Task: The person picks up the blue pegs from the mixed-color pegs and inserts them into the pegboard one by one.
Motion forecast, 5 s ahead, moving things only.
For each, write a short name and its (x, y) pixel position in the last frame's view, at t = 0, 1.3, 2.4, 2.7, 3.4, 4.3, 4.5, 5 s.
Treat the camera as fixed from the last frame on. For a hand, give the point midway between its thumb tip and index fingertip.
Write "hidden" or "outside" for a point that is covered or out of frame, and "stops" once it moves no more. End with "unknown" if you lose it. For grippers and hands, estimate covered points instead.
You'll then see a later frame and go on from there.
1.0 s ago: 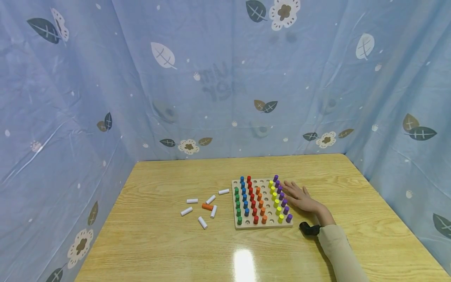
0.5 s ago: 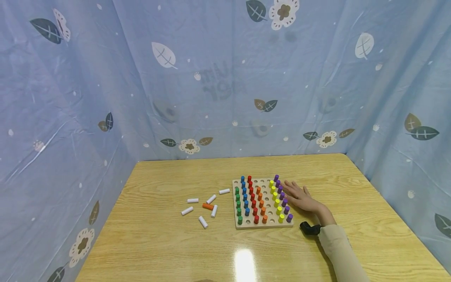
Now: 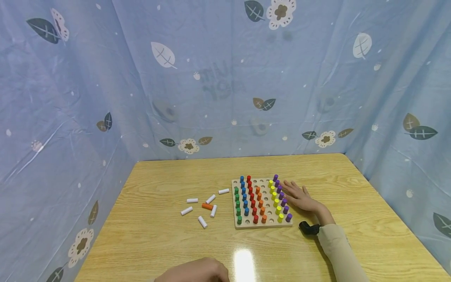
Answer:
blue cylindrical peg: hidden (234, 248) (245, 219) stops

